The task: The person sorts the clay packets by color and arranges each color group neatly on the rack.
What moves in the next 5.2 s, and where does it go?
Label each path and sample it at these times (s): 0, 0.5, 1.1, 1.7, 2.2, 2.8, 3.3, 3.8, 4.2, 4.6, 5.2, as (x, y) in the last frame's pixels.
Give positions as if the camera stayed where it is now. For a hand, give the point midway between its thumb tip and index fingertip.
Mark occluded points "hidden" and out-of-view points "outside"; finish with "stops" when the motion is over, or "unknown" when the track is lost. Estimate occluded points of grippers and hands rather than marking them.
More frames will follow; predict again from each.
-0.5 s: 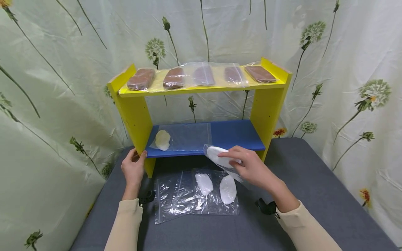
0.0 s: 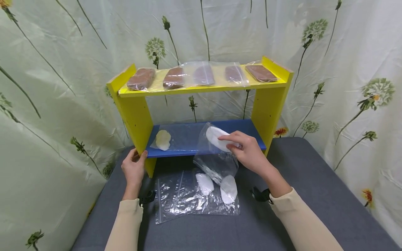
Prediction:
white clay in clear zip bag: (217, 138) (232, 123) (241, 130) (244, 130) (244, 129) (245, 131) stops
right hand: (222, 144) (232, 127) (240, 133) (240, 138) (240, 138) (241, 144) (241, 153) (234, 168) (230, 179) (225, 187) (224, 192)

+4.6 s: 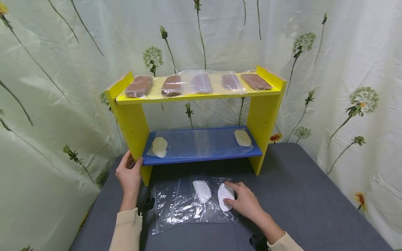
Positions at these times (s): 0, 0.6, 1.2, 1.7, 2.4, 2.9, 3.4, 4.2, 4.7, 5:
white clay in clear zip bag: (225, 197) (224, 196) (223, 195) (222, 191) (217, 182) (214, 174) (213, 158) (219, 138) (219, 138) (217, 140)
right hand: (223, 194) (222, 199) (222, 196) (222, 193) (218, 185) (215, 177) (214, 161) (219, 139) (218, 138) (217, 141)

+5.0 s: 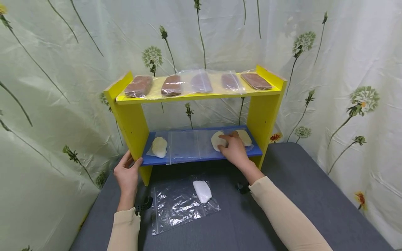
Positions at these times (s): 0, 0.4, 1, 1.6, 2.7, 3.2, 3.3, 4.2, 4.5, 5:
left hand: (133, 152) (134, 152) (133, 152) (133, 152) (134, 153) (132, 152) (132, 151) (146, 147) (181, 163) (199, 183)
right hand: (217, 141) (214, 145) (215, 146) (225, 141) (269, 133) (265, 142) (263, 143) (261, 149) stops

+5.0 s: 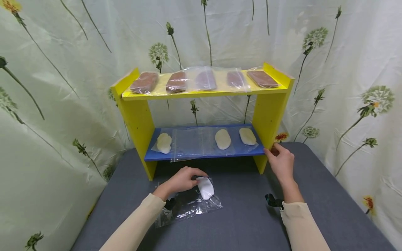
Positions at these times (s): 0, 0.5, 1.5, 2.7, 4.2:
white clay in clear zip bag: (205, 188) (208, 191) (204, 189) (199, 152) (191, 140)
left hand: (202, 180) (206, 190) (203, 190) (195, 150) (190, 143)

